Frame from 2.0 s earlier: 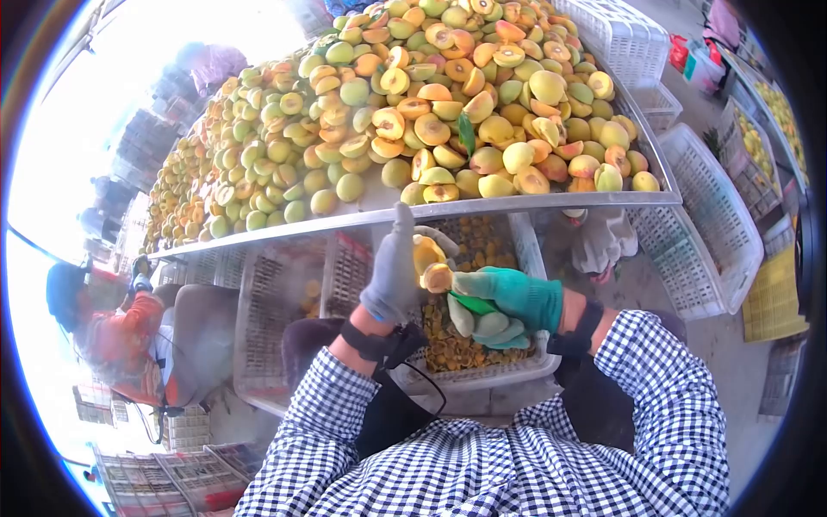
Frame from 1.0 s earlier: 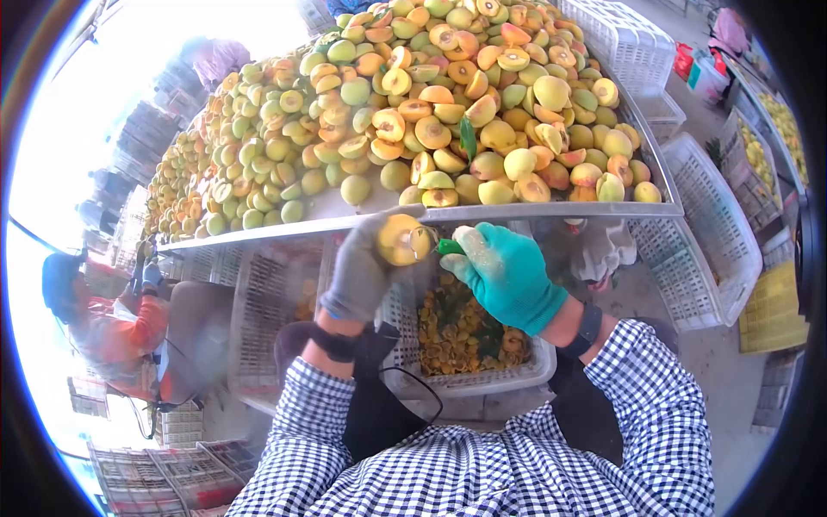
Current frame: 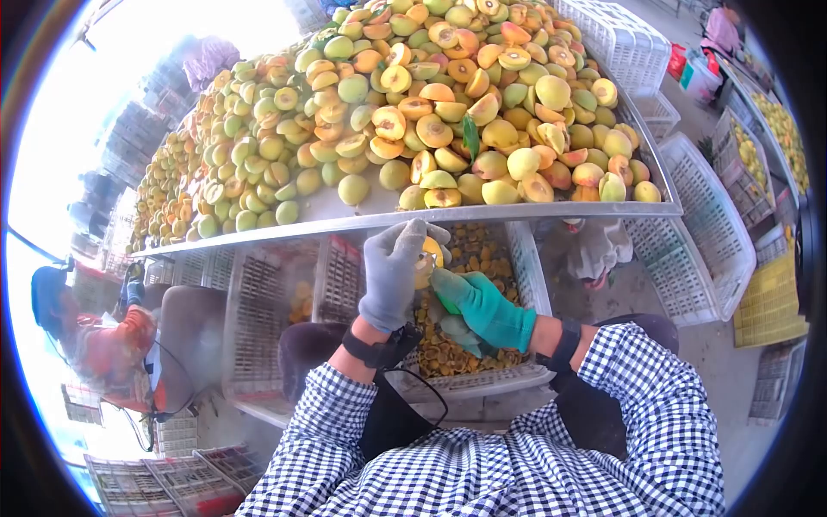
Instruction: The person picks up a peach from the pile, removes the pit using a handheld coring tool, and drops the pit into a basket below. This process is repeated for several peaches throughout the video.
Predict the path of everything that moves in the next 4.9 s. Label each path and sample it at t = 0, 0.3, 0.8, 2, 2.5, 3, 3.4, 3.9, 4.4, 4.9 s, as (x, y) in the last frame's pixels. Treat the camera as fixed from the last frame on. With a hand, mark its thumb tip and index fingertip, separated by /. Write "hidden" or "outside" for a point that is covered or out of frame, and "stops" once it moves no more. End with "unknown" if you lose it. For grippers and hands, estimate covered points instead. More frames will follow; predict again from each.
green-handled coring tool: (445, 295) (450, 301) (467, 309) (472, 294) (461, 231) (450, 252) (438, 262) (443, 276) (449, 291) (455, 308)
yellow-green peach half: (429, 260) (443, 268) (456, 280) (241, 290) hidden hidden hidden hidden hidden hidden
yellow-green peach half: (353, 190) (353, 190) (353, 190) (353, 190) (414, 203) (432, 252) (429, 245) (431, 258) (440, 259) (452, 274)
left hand: (420, 221)/(443, 240) (436, 233)/(457, 253) (443, 237)/(470, 259) (317, 224)/(292, 212) (404, 190)/(420, 184) (416, 213)/(443, 229) (409, 221)/(422, 220) (424, 226)/(440, 236) (426, 227)/(445, 240) (450, 238)/(470, 260)
right hand: (438, 271)/(435, 316) (446, 281)/(442, 331) (461, 289)/(466, 340) (485, 298)/(484, 290) (466, 247)/(474, 234) (461, 265)/(467, 243) (429, 272)/(445, 270) (438, 261)/(443, 309) (439, 272)/(436, 318) (453, 278)/(453, 338)

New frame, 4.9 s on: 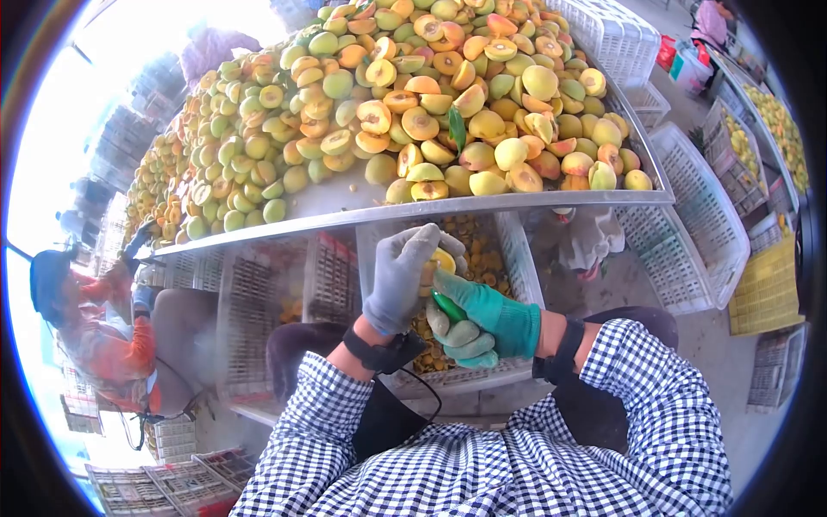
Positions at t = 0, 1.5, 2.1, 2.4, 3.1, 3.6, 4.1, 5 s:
green-handled coring tool: (443, 301) (468, 280) (450, 245) (442, 260) (432, 286) (443, 299) (437, 257) (456, 259)
yellow-green peach half: (380, 171) hidden (431, 239) (423, 259) (426, 262) (437, 272) (411, 243) hidden
left hand: (436, 230)/(458, 252) (394, 174)/(398, 163) (411, 201)/(447, 203) (413, 216)/(438, 230) (416, 222)/(436, 234) (429, 233)/(454, 249) (394, 219)/(413, 209) (335, 131)/(325, 133)
right hand: (441, 271)/(442, 332) (486, 278)/(482, 273) (458, 260)/(466, 248) (457, 254)/(459, 248) (416, 325)/(420, 326) (437, 340)/(448, 335) (437, 276)/(440, 254) (466, 279)/(460, 253)

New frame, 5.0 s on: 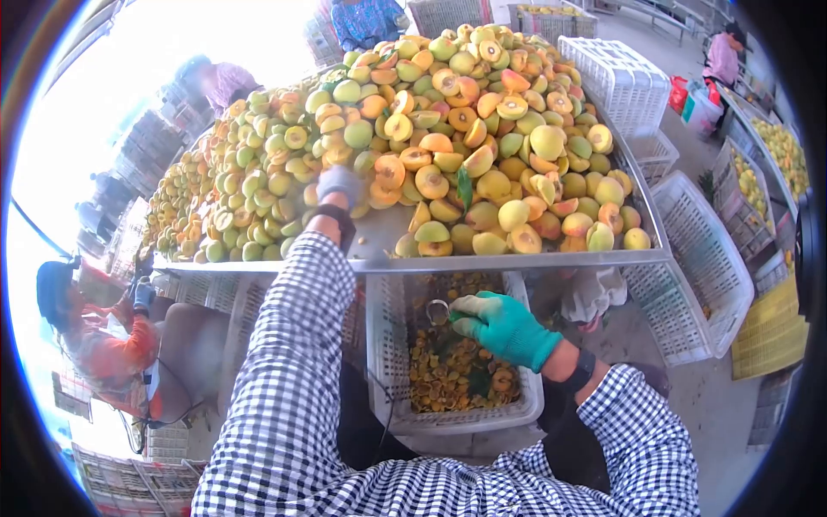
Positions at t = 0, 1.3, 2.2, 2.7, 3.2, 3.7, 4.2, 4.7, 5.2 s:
green-handled coring tool: (452, 314) (420, 308) (420, 345) (419, 309) (445, 336) (446, 286) (427, 318) (431, 316) (425, 350)
yellow-green peach half: hidden (405, 296) (419, 313) (399, 298) hidden hidden hidden hidden hidden
orange peach half: hidden (339, 242) (339, 242) (339, 242) (339, 242) (361, 246) (405, 316) (406, 305) (419, 329)
left hand: (353, 180)/(344, 180) (382, 267)/(411, 276) (407, 276)/(434, 294) (378, 279)/(400, 265) (296, 278)/(274, 267) (361, 233)/(372, 223) (386, 261)/(422, 295) (384, 254)/(421, 278) (419, 278)/(440, 314)
right hand: (460, 332)/(456, 308) (413, 315)/(430, 305) (420, 319)/(418, 368) (418, 322)/(423, 309) (457, 343)/(460, 338) (441, 312)/(449, 293) (438, 323)/(442, 309) (426, 325)/(435, 317) (422, 385)/(426, 381)

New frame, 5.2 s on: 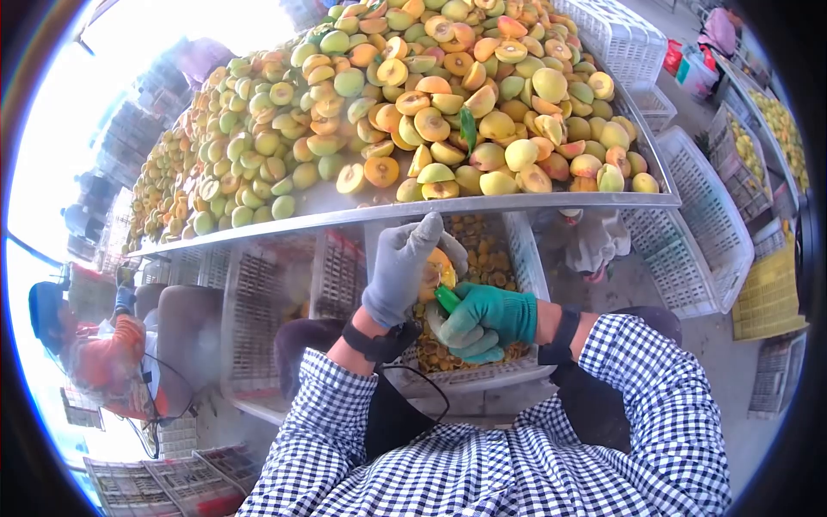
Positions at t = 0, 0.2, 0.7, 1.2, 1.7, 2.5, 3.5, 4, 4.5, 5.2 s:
green-handled coring tool: (445, 296) (451, 309) (459, 260) (483, 292) (473, 226) (441, 255) (450, 248) (439, 262) (460, 274) (453, 236)
orange peach half: (437, 273) (452, 282) (414, 263) (322, 285) hidden hidden hidden hidden hidden hidden
yellow peach half: (350, 178) (350, 178) (350, 178) (350, 178) (363, 161) (417, 259) (407, 240) (416, 254) hidden hidden
orange peach half: (381, 171) (381, 171) (381, 171) (381, 171) (381, 171) (381, 171) (381, 171) (381, 171) (381, 171) (423, 233)
left hand: (434, 213)/(458, 255) (446, 223)/(470, 265) (413, 263)/(426, 242) (324, 277)/(322, 257) (369, 168)/(363, 165) (401, 219)/(424, 229) (382, 212)/(411, 207) (384, 223)/(412, 218) (308, 237)/(279, 227) (391, 190)/(436, 196)
right hand: (445, 335)/(449, 332) (445, 354)/(456, 348) (460, 288)/(466, 268) (492, 301)/(490, 293) (479, 252)/(475, 234) (453, 256)/(461, 248) (456, 276)/(451, 248) (453, 279)/(444, 252) (471, 285)/(470, 275) (456, 254)/(470, 236)

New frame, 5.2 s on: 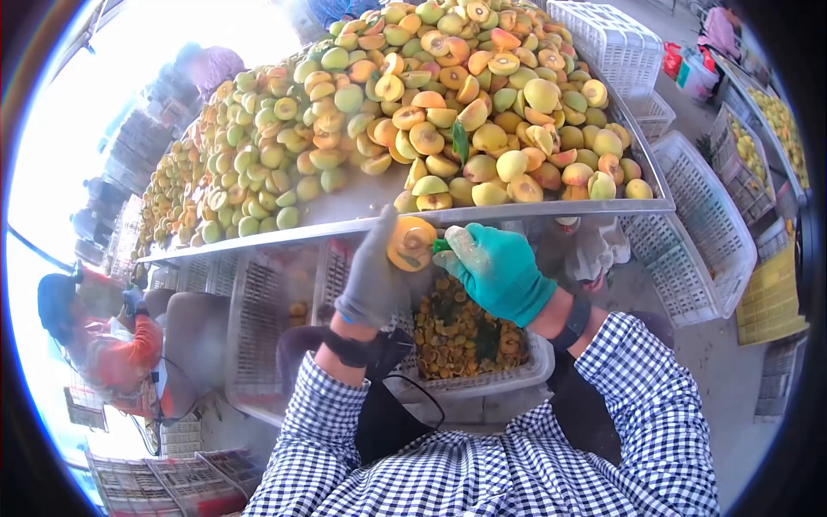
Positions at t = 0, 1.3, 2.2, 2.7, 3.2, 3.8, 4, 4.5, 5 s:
green-handled coring tool: (439, 246) (434, 304) (422, 286) (465, 275) (486, 231) (437, 254) (433, 269) (429, 278) (433, 301)
orange peach half: (411, 243) (423, 262) (410, 257) hidden hidden hidden hidden hidden hidden
green peach half: (429, 185) (429, 185) (429, 185) (429, 185) (422, 184) (421, 253) (419, 251) (418, 254) (421, 263)
left hand: (380, 203)/(423, 208) (407, 225)/(439, 242) (387, 231)/(414, 232) (302, 250)/(285, 248) (418, 174)/(430, 174) (406, 222)/(425, 225) (403, 225)/(421, 232) (398, 229)/(415, 233) (410, 224)/(435, 246)
right hand: (441, 262)/(455, 246) (429, 273)/(428, 323) (423, 300)/(424, 285) (476, 284)/(474, 279) (487, 247)/(492, 231) (438, 267)/(454, 250) (428, 273)/(445, 260) (415, 278)/(431, 281) (422, 273)/(426, 324)

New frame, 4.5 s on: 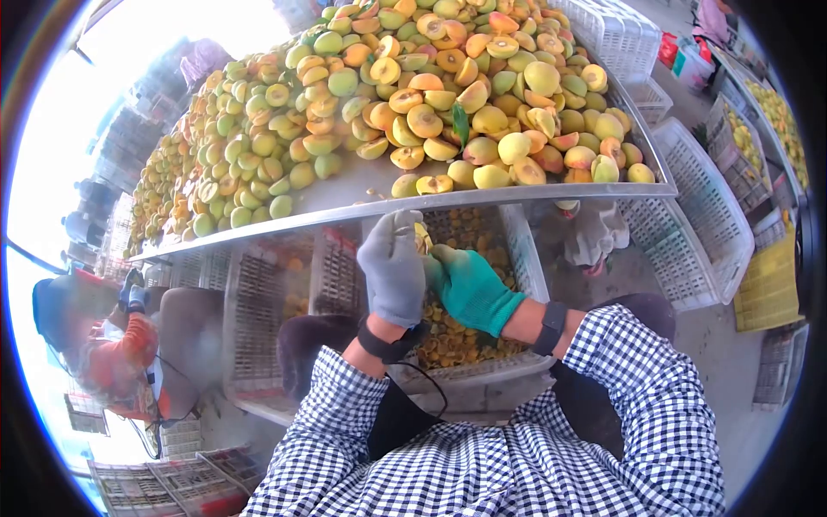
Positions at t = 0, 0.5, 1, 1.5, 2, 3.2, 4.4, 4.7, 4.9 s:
green-handled coring tool: (433, 264) (440, 288) (449, 308) (452, 260) (444, 276) (449, 223) (460, 277) (477, 215) (457, 207)
green peach half: (421, 239) (426, 248) (442, 269) (397, 245) hidden hidden hidden hidden hidden
yellow-green peach half: (406, 187) (406, 187) (406, 187) (406, 187) (406, 187) (428, 213) (257, 317) hidden hidden
yellow peach half with red center: (434, 185) (434, 185) (434, 185) (434, 185) (434, 185) (434, 185) (434, 185) (415, 163) (427, 205)
left hand: (400, 212)/(417, 217) (414, 207)/(440, 230) (435, 221)/(461, 254) (377, 218)/(406, 214) (302, 233)/(290, 224) (395, 181)/(436, 184) (381, 199)/(366, 192) (425, 156)/(427, 150) (406, 157)/(443, 169)
right hand: (419, 264)/(435, 267) (428, 258)/(433, 312) (435, 280)/(440, 329) (452, 286)/(459, 272) (459, 288)/(457, 277) (449, 241)/(464, 224) (480, 281)/(479, 275) (482, 236)/(482, 221) (463, 227)/(476, 213)

